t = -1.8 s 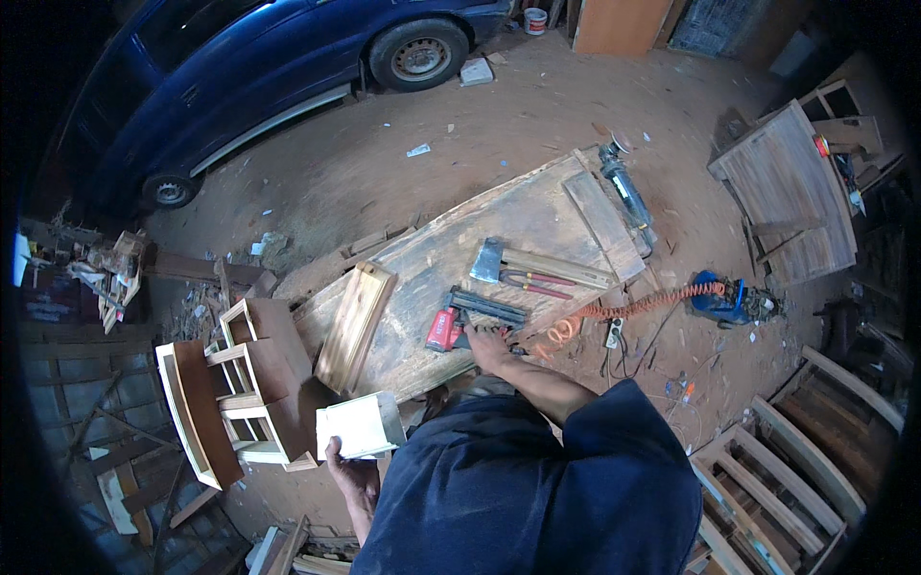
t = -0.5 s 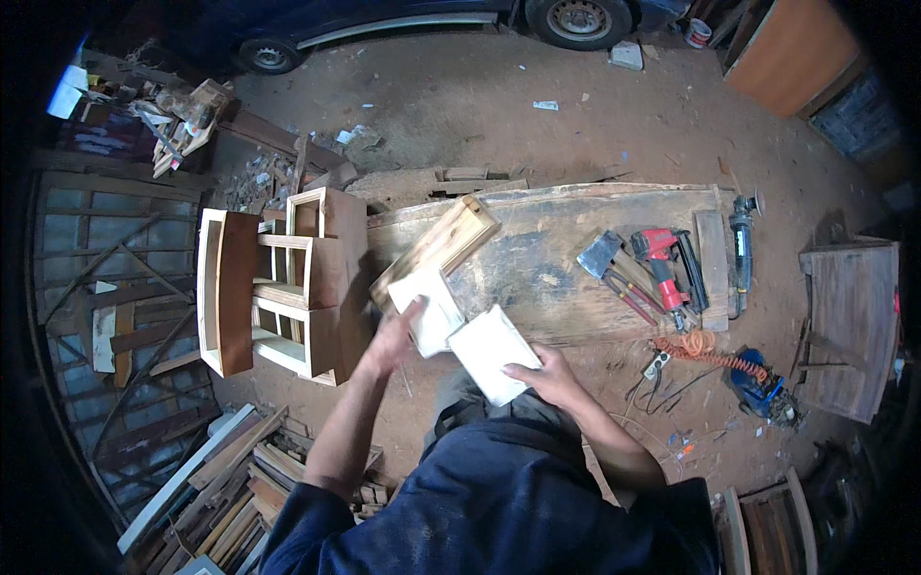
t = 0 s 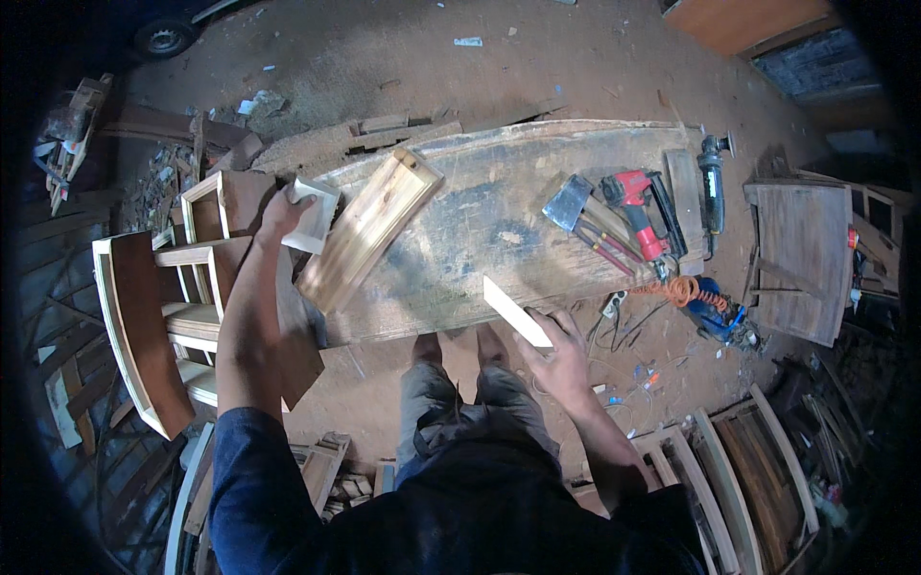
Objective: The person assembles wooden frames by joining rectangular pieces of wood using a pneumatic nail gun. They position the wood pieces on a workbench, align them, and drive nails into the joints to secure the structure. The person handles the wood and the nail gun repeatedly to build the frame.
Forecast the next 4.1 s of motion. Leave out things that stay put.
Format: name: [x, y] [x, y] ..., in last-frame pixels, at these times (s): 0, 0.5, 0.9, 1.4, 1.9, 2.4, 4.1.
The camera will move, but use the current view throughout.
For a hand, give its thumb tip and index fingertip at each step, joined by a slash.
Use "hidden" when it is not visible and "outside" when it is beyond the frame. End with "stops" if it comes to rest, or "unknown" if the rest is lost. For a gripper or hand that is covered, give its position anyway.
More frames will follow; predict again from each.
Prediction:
short pale wood piece: [517, 312] [499, 318] [523, 308] [540, 301] [579, 304] [579, 301] [539, 279]
long yellowish wood plank: [371, 230] [368, 225] [370, 241] [398, 254] [433, 297] [440, 298] [441, 289]
left hand: [312, 199]/[300, 185] [392, 238]/[360, 183] [389, 243]/[370, 194] [425, 262]/[385, 207] [458, 313]/[456, 276] [463, 313]/[467, 270] [539, 293]/[520, 238]
right hand: [523, 339]/[533, 314] [502, 345]/[512, 322] [527, 337]/[537, 317] [547, 323]/[558, 307] [582, 321]/[594, 307] [582, 318]/[594, 306] [579, 254]/[597, 227]

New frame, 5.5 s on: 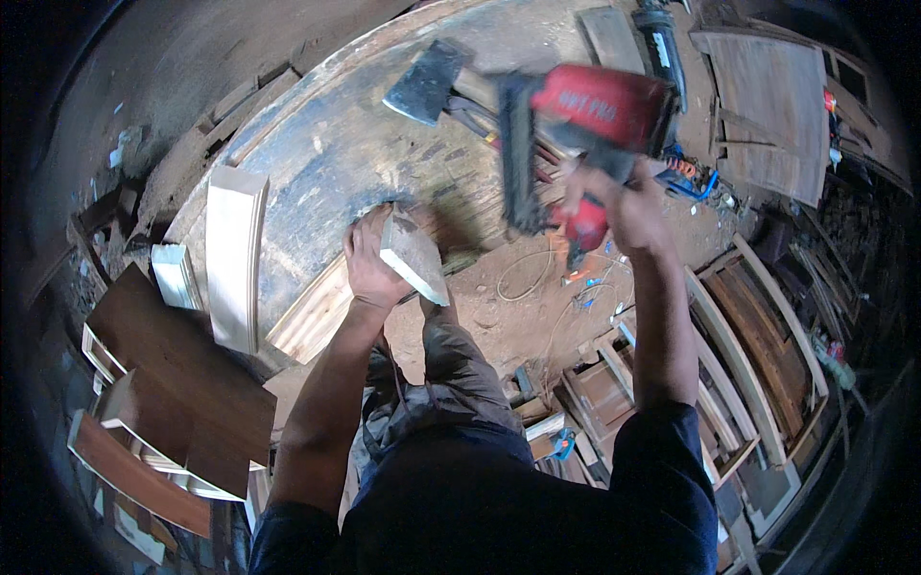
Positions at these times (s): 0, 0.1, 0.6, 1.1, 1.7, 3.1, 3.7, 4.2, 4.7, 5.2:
red pneumatic nail gun: [583, 144] [538, 175] [476, 201] [474, 200] [476, 206] [482, 227] [490, 238] [506, 247] [547, 290] [575, 320]
short pale wood piece: [413, 254] [412, 253] [408, 258] [408, 259] [403, 258] [395, 256] [396, 255] [396, 254] [404, 256] [388, 232]
long yellowish wood plank: [328, 302] [329, 298] [329, 301] [326, 301] [328, 300] [325, 301] [327, 301] [323, 304] [332, 336] [340, 329]
left hand: [421, 260]/[390, 207] [421, 258]/[390, 205] [418, 253]/[388, 208] [419, 256]/[390, 210] [421, 256]/[391, 211] [418, 250]/[399, 210] [418, 253]/[394, 212] [418, 258]/[392, 211] [426, 293]/[364, 243] [401, 253]/[395, 243]
right hand: [564, 169]/[567, 168] [540, 211]/[542, 207] [489, 215]/[487, 219] [489, 213]/[494, 218] [493, 223]/[497, 228] [503, 251]/[503, 247] [510, 258]/[510, 254] [521, 268]/[518, 263] [554, 325]/[550, 318] [581, 359]/[578, 345]

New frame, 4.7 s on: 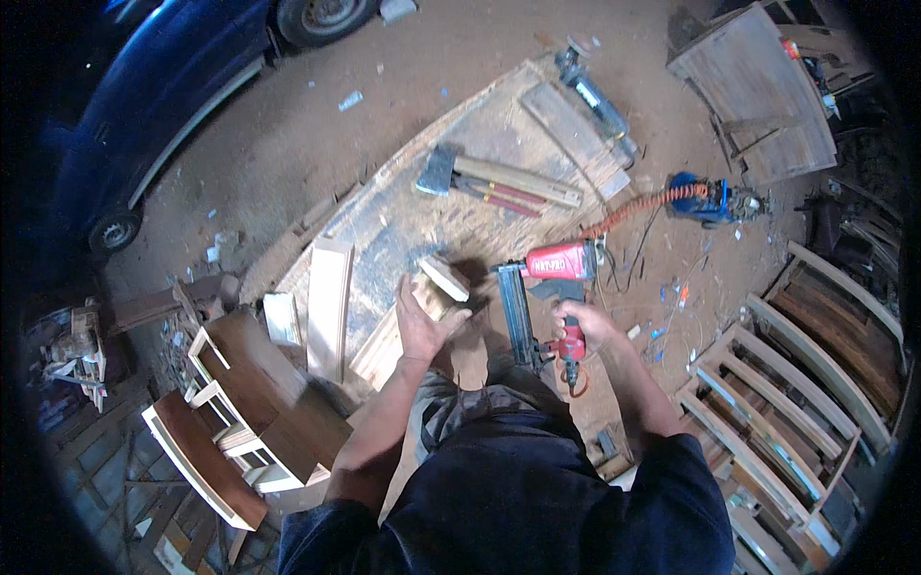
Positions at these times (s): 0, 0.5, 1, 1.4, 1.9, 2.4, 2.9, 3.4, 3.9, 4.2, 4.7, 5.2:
red pneumatic nail gun: [554, 295] [595, 334] [611, 335] [516, 397] [264, 565] [429, 312] [568, 194] [561, 176] stops
short pale wood piece: [442, 279] [432, 269] [328, 335] [318, 369] [327, 385] [313, 406] [308, 414] [329, 392] [330, 389] [328, 384] [346, 373] [351, 382]
long yellowish wood plank: [396, 336] [405, 343] [384, 355] [364, 356] [346, 365] [331, 374] [343, 361] [354, 349] [355, 347] [357, 341] [373, 344] [379, 351]
red-handled pincers: [498, 194] [498, 194] [498, 194] [498, 194] [498, 194] [498, 194] [498, 194] [498, 194] [478, 211] [441, 246] [399, 304] [376, 315]
left hand: [461, 305]/[414, 272] [442, 282]/[439, 278] [297, 386]/[309, 363] [311, 404]/[294, 381] [346, 432]/[281, 388] [297, 402]/[284, 396] [288, 394]/[282, 402] [296, 364]/[296, 385] [304, 356]/[299, 374] [304, 348]/[296, 364] [322, 330]/[305, 344] [324, 333]/[307, 347]
right hand: [556, 311]/[554, 308] [589, 338]/[584, 328] [605, 335]/[599, 339] [540, 366]/[535, 357] [331, 530]/[311, 509] [462, 313]/[467, 292] [575, 209]/[587, 181] [512, 206]/[505, 186] [486, 224]/[492, 204] [472, 265]/[465, 250] [446, 297]/[412, 283] [428, 273]/[383, 269]

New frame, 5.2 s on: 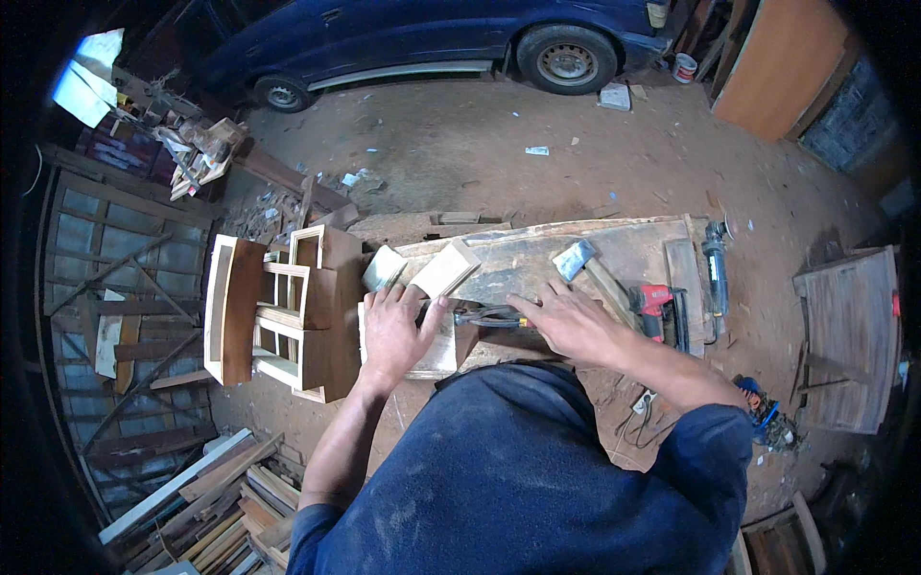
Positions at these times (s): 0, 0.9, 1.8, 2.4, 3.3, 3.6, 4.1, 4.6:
short pale wood piece: [430, 346] [391, 353] [393, 349] [394, 348] [387, 352] [384, 355] [373, 373] [333, 378]
long yellowish wood plank: [466, 342] [427, 324] [427, 320] [429, 320] [424, 325] [421, 329] [417, 339] [421, 339]
red-handled pincers: [497, 316] [460, 288] [459, 298] [463, 299] [458, 300] [453, 306] [469, 335] [512, 324]
left hand: [442, 302]/[418, 301] [373, 303]/[376, 326] [375, 289]/[378, 321] [377, 285]/[380, 316] [369, 290]/[374, 321] [364, 297]/[369, 321] [361, 309]/[365, 337] [311, 321]/[344, 342]
right hand: [538, 318]/[511, 294] [460, 322]/[460, 313] [453, 328]/[464, 334] [455, 316]/[462, 320] [450, 313]/[458, 315] [447, 325]/[455, 331] [455, 336]/[461, 332] [517, 359]/[504, 309]

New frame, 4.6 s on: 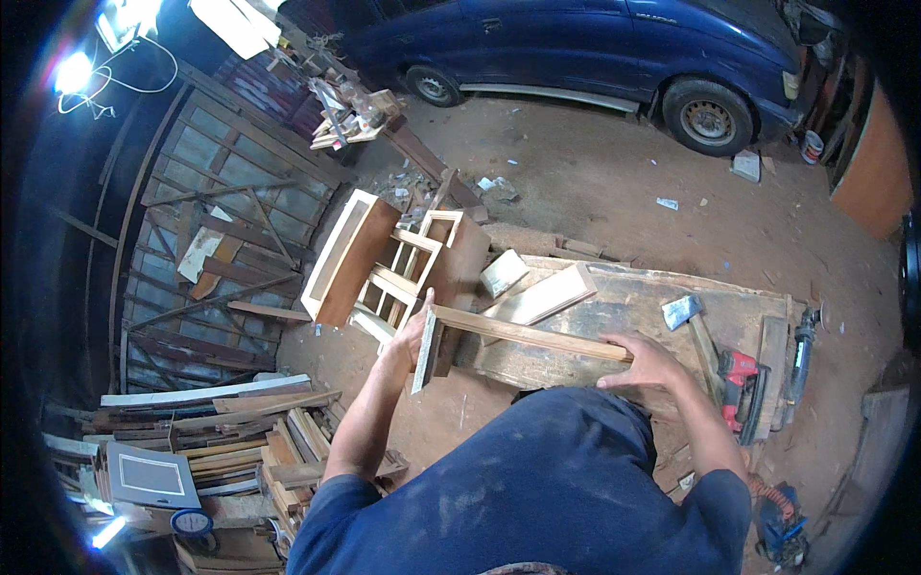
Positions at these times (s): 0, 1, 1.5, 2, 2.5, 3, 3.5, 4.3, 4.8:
red pneumatic nail gun: [741, 387] [741, 387] [741, 387] [741, 387] [741, 387] [741, 387] [741, 387] [737, 377] [755, 470]
short pale wood piece: [427, 349] [489, 374] [506, 352] [506, 352] [506, 352] [506, 352] [506, 352] [506, 352] hidden
long yellowish wood plank: [530, 335] [574, 383] [578, 371] stops
red-handled pincers: [607, 353] [664, 359] stops
strip of nails: hidden hidden hidden hidden [487, 346] [489, 350] [470, 329] [509, 351] [709, 554]
left hand: [427, 292]/[450, 321] [494, 357]/[512, 368] [493, 353]/[498, 363] [522, 336]/[522, 342] [492, 355]/[491, 357] [497, 358]/[496, 362] [484, 339]/[487, 346] [515, 326]/[523, 337] [694, 568]/[714, 560]
right hand: [606, 383]/[608, 334] [614, 385]/[632, 373] [618, 417]/[628, 419] [599, 475]/[602, 474] [625, 454]/[627, 456] [616, 474]/[616, 478] [643, 453]/[646, 452] [719, 387]/[742, 380] [733, 470]/[748, 462]

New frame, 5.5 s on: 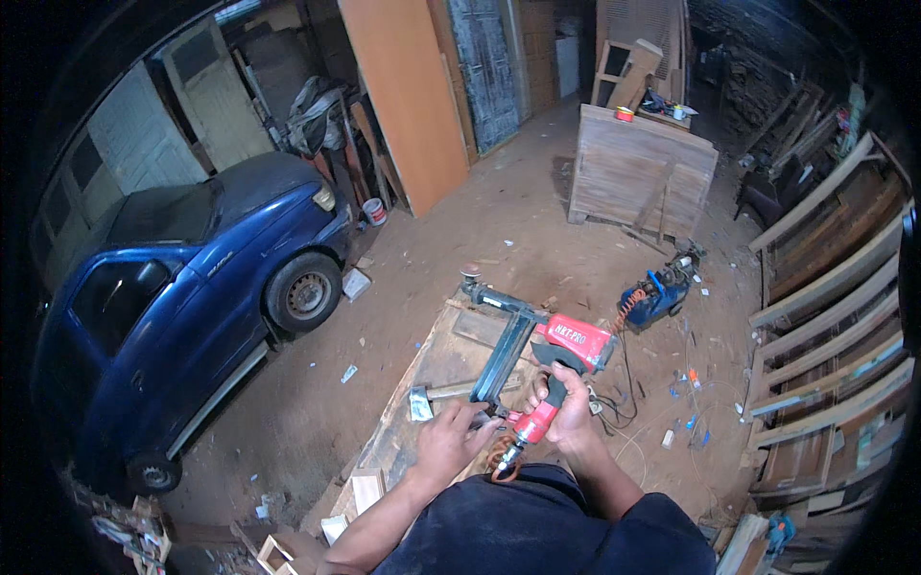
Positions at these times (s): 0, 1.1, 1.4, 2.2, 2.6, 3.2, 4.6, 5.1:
red pneumatic nail gun: [547, 362] [570, 350] [557, 359] [551, 363] [549, 360] [555, 354] [527, 346] [549, 347]
strip of nails: [481, 421] [405, 430] [426, 410] [495, 335] [513, 331] [511, 348] [492, 340] [512, 342]
left hand: [500, 430]/[484, 411] [425, 432]/[418, 417] [419, 371]/[439, 383] [496, 336]/[491, 352] [513, 330]/[502, 335] [447, 366]/[459, 371] [492, 354]/[493, 367] [391, 413]/[426, 413]
right hand: [557, 367]/[543, 374] [573, 347]/[554, 344] [562, 359]/[543, 356] [555, 360]/[540, 360] [546, 361]/[531, 361] [557, 355]/[540, 355] [535, 351]/[510, 348] [561, 342]/[538, 340]

